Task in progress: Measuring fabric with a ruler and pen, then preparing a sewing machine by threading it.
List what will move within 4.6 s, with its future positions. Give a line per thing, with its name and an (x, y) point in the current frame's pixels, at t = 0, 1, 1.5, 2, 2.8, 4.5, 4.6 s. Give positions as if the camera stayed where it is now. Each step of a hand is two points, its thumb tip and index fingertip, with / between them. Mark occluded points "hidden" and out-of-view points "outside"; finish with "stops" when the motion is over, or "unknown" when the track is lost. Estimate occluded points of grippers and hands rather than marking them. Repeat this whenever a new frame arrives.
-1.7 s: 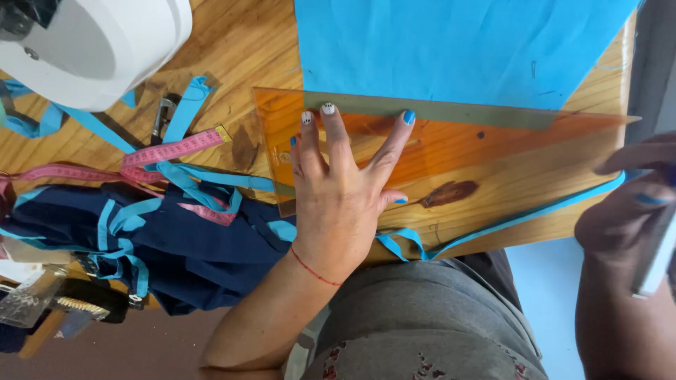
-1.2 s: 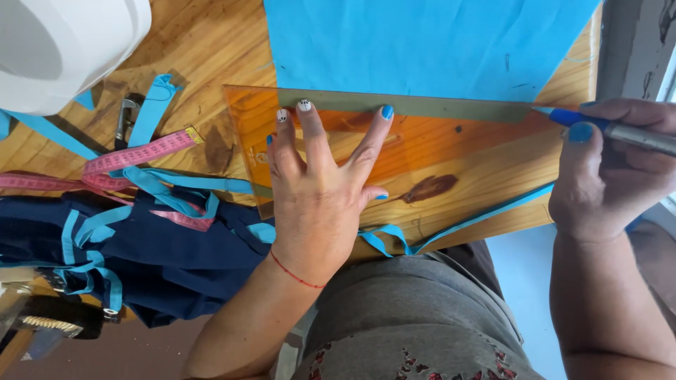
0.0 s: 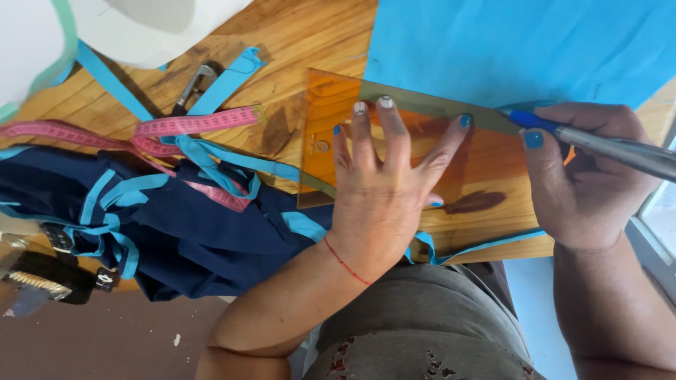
orange triangular ruler: (444, 153) (448, 157) (451, 154) (445, 149) (424, 159) (378, 153) (373, 147)
blue and silver pen: (597, 144) (451, 109) (573, 144) (663, 174) (597, 212) hidden hidden
left hand: (434, 203)/(463, 122) (446, 152)/(418, 116) (436, 204)/(462, 122) (429, 196)/(466, 121) (404, 203)/(428, 152) (444, 210)/(448, 183) (428, 206)/(429, 181)
right hand: (537, 128)/(550, 113) (399, 98)/(397, 85) (515, 128)/(519, 105) (613, 161)/(619, 137) (580, 213)/(577, 192) unknown

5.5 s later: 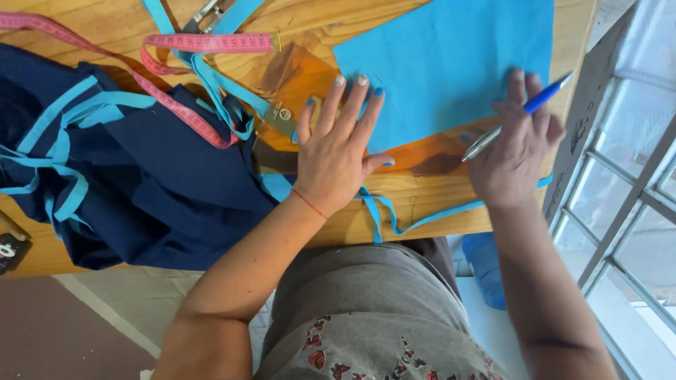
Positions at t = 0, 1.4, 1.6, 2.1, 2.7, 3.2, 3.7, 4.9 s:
light blue fabric piece: (449, 69) (421, 102) stops
navy fabric strip: hidden hidden hidden hidden hidden (233, 334) (412, 252) (423, 180)
left hand: (396, 153)/(379, 92) (197, 172)/(192, 156) (196, 167)/(189, 160) (253, 178)/(225, 178) (94, 360)/(107, 349) (117, 358)/(130, 356) (394, 254)/(398, 258) (327, 169)/(334, 160)
right hand: (473, 122)/(496, 105) (338, 8)/(339, 12) (332, 110)/(322, 103) (372, 190)/(371, 188) (334, 239)/(322, 216) (338, 332)/(317, 301) (433, 247)/(424, 236) (508, 195)/(491, 193)

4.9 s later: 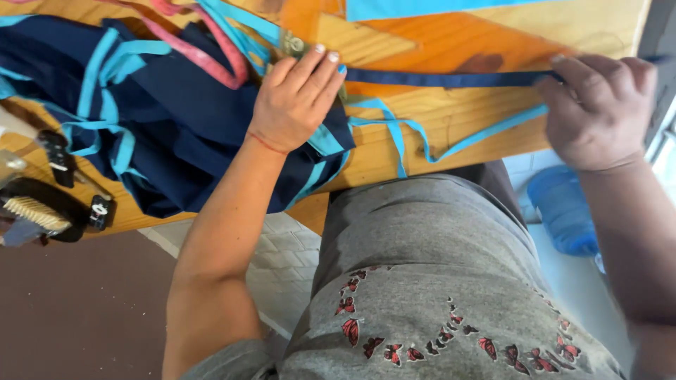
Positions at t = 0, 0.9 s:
navy fabric strip: (449, 79) (466, 82)
left hand: (335, 81)/(342, 70) (451, 95)/(482, 58)
right hand: (563, 84)/(541, 87) (475, 88)/(480, 84)

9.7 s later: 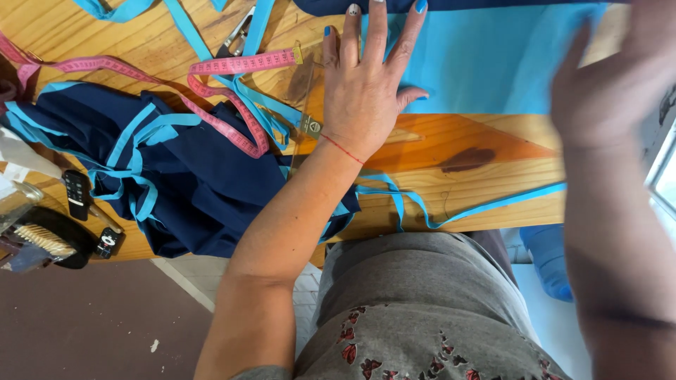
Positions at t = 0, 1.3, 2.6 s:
light blue fabric piece: (481, 55) (483, 52) (455, 54)
left hand: (425, 91)/(419, 8) (424, 92)/(419, 5) (408, 85)/(368, 4)
right hand: (589, 20)/outside (588, 40)/(585, 2) (505, 69)/outside

